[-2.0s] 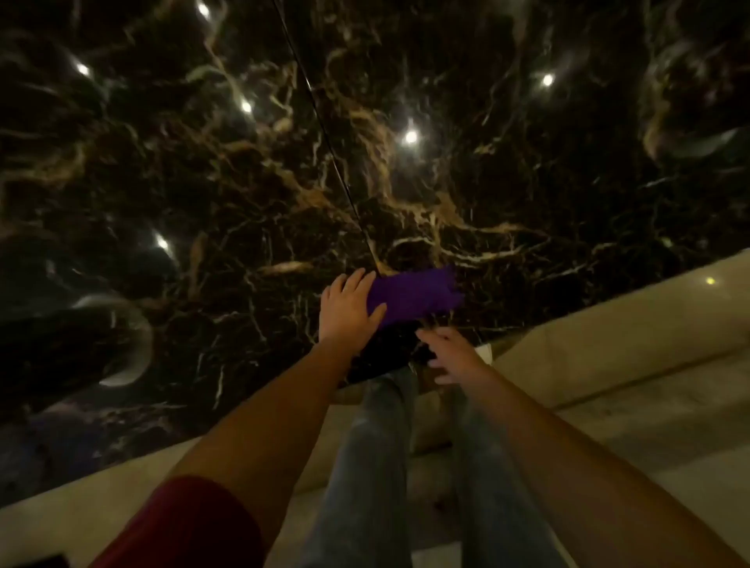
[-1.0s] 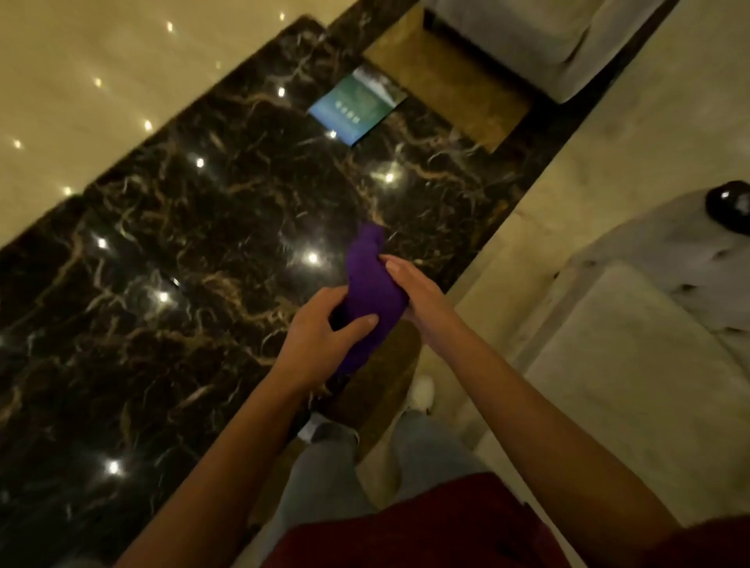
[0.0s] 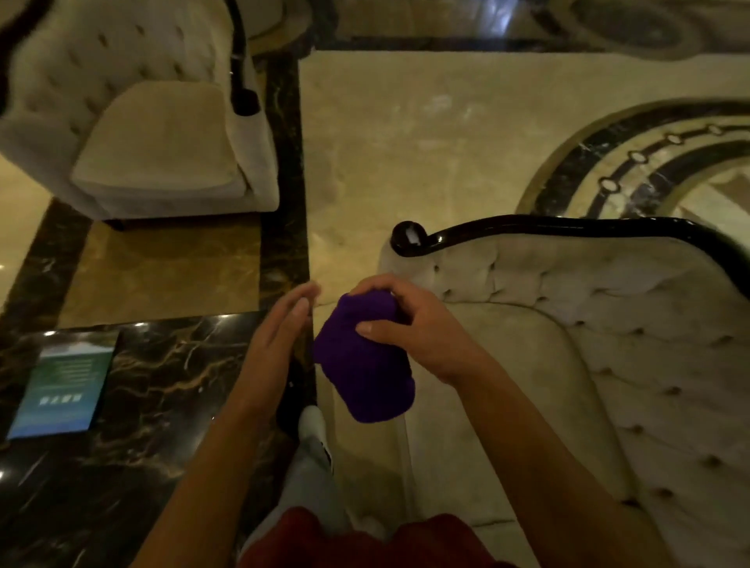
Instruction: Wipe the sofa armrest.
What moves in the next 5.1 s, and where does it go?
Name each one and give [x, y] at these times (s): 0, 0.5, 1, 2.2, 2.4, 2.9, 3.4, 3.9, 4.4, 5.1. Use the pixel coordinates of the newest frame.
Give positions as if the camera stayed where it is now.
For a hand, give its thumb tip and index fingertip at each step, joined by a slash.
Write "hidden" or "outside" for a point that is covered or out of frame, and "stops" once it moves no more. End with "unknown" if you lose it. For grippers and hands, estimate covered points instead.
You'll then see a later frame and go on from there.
purple cloth: [366, 355] [354, 230] [395, 224] [450, 221] [455, 216] [436, 222] [487, 210] [485, 216] [515, 207] [533, 210]
left hand: [303, 301]/[317, 285] [345, 215]/[348, 214] [362, 212]/[372, 223] [391, 234]/[389, 241] [391, 233]/[387, 241] [385, 224]/[388, 235] [405, 230]/[401, 229] [421, 221]/[418, 220] [447, 209]/[445, 209] [505, 212]/[492, 215]
right hand: [359, 325]/[354, 290] [373, 191]/[409, 164] [391, 222]/[405, 210] [447, 222]/[457, 220] [449, 220]/[457, 214] [433, 227]/[434, 224] [483, 210]/[483, 210] [481, 210]/[482, 216] [503, 207]/[504, 210] [518, 210]/[517, 213]

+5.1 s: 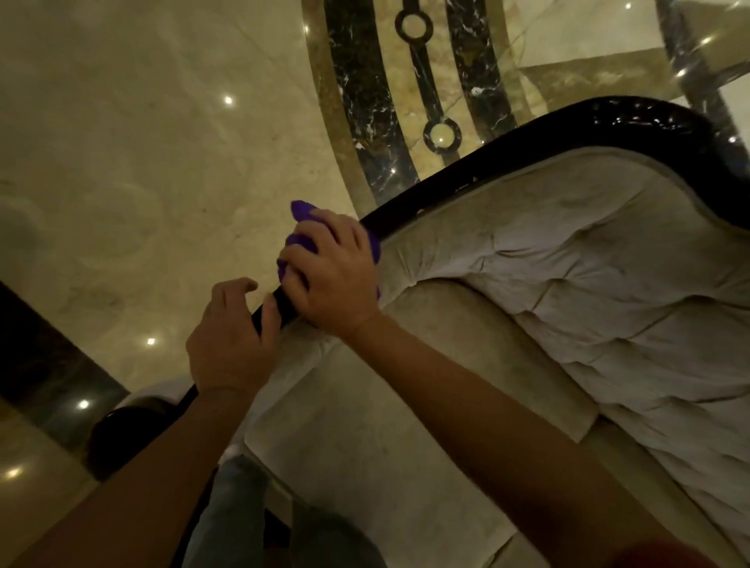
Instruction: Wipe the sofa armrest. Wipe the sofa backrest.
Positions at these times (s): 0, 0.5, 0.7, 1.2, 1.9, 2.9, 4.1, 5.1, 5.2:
purple cloth: [316, 244] [389, 204] [358, 236] [509, 161] [692, 159] [728, 195] [277, 557] hidden hidden
left hand: [267, 295]/[250, 287] [265, 300]/[258, 314] [265, 303]/[262, 319] [416, 174]/[398, 204] [478, 129]/[465, 161] [483, 129]/[465, 160] [212, 360]/[208, 343] unknown
right hand: [287, 271]/[291, 265] [352, 220]/[360, 220] [341, 235]/[347, 227] [443, 146]/[455, 149] [732, 93]/[722, 112] [747, 118]/[736, 157] [282, 510]/[288, 487] unknown

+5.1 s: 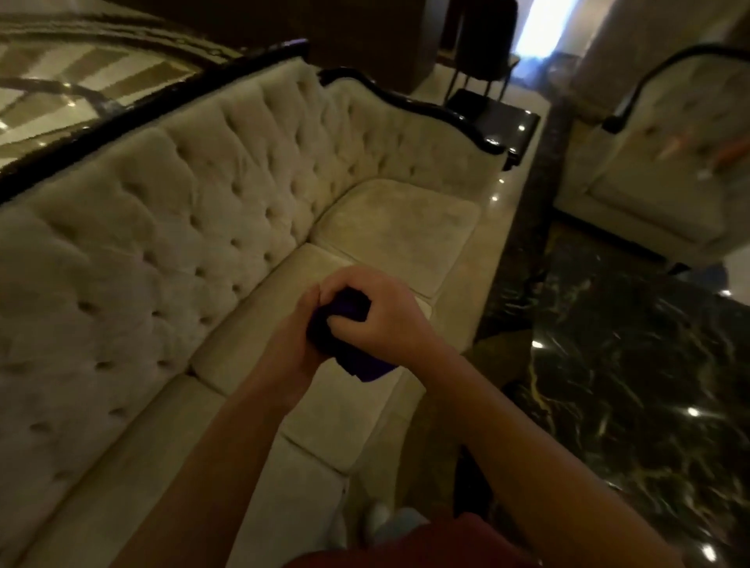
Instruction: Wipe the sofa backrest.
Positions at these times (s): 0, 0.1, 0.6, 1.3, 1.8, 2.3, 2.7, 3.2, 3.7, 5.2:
purple cloth: [349, 334] [389, 322] [565, 254] [584, 176] [598, 128] [584, 98] [547, 90] [528, 80] [498, 126] [462, 119]
left hand: [317, 283]/[350, 288] [366, 277]/[386, 280] [555, 216]/[539, 217] [585, 166]/[574, 154] [604, 116]/[602, 110] [577, 78]/[589, 80] [538, 75]/[534, 81] [487, 85]/[474, 88] [459, 120]/[455, 129] [447, 134]/[442, 132]
right hand: [333, 317]/[325, 298] [369, 294]/[370, 265] [575, 246]/[566, 235] [583, 177]/[592, 167] [577, 141]/[613, 116] [572, 107]/[587, 81] [543, 94]/[546, 77] [524, 81]/[526, 70] [497, 125]/[493, 123] [458, 123]/[457, 114]

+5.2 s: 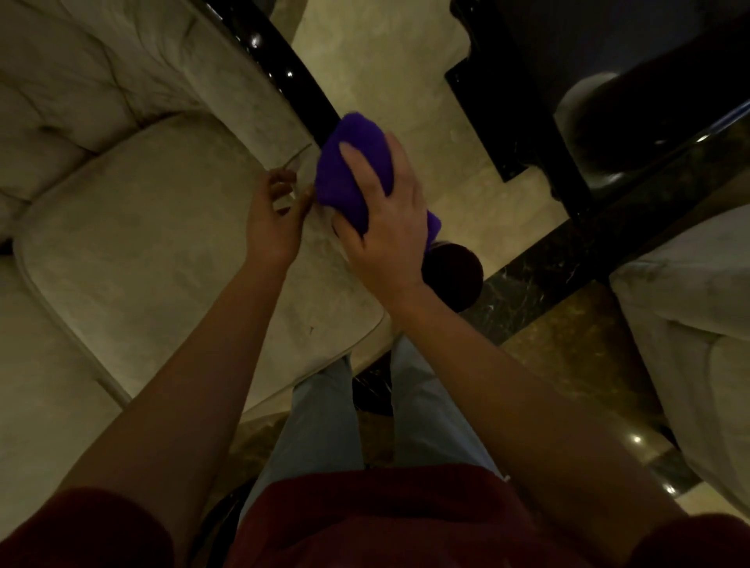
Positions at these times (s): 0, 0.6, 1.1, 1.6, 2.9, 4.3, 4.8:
purple cloth: [363, 182] [433, 271] [363, 187] [284, 72] outside outside outside
left hand: [311, 189]/[296, 178] [314, 194]/[297, 177] [254, 102]/[219, 77] [243, 97]/[208, 67] outside unknown
right hand: [331, 201]/[359, 146] [398, 285]/[424, 243] [328, 188]/[345, 143] [251, 91]/[243, 20] outside outside outside

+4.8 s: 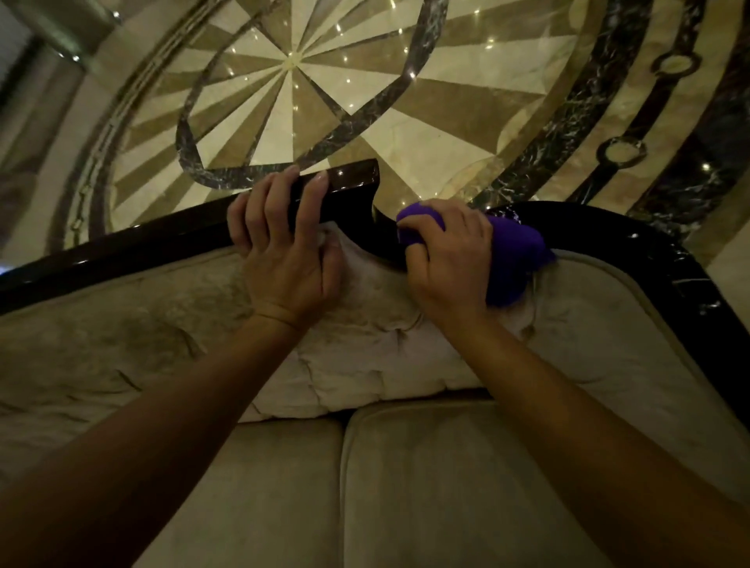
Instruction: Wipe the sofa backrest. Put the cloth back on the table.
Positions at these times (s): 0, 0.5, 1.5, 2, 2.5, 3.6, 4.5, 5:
purple cloth: [480, 248] [381, 217] [421, 250] [562, 243] [362, 201] outside hidden hidden
left hand: [327, 229]/[308, 173] [324, 229]/[308, 175] [326, 230]/[308, 175] [326, 231]/[308, 173] [335, 225]/[303, 174] [519, 502]/[499, 424] unknown
right hand: [420, 242]/[411, 226] [400, 176]/[379, 148] [392, 197]/[375, 189] [517, 202]/[527, 192] [391, 135]/[357, 134] outside unknown

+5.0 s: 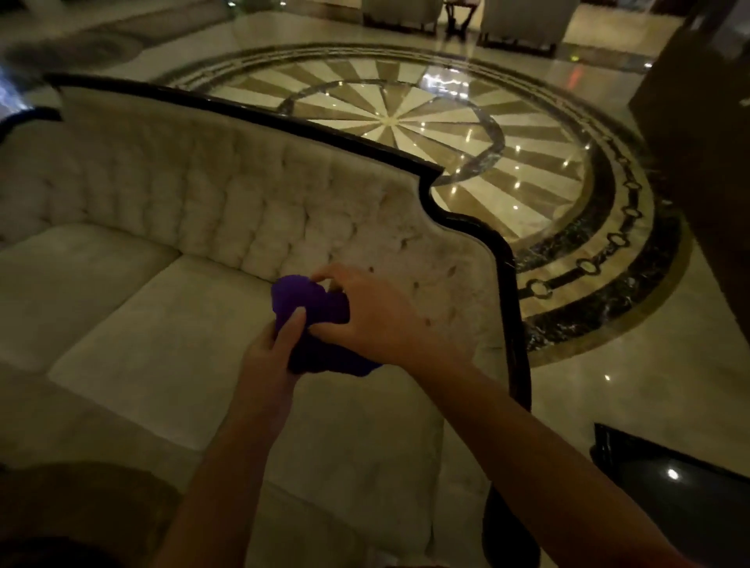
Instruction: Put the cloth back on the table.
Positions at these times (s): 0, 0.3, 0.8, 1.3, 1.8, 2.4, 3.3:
purple cloth: [319, 326] [142, 391] outside outside outside outside outside
left hand: [298, 310]/[313, 302] [104, 374]/[122, 358] outside outside outside outside outside
right hand: [306, 325]/[311, 278] [106, 385]/[134, 323] outside outside outside outside outside

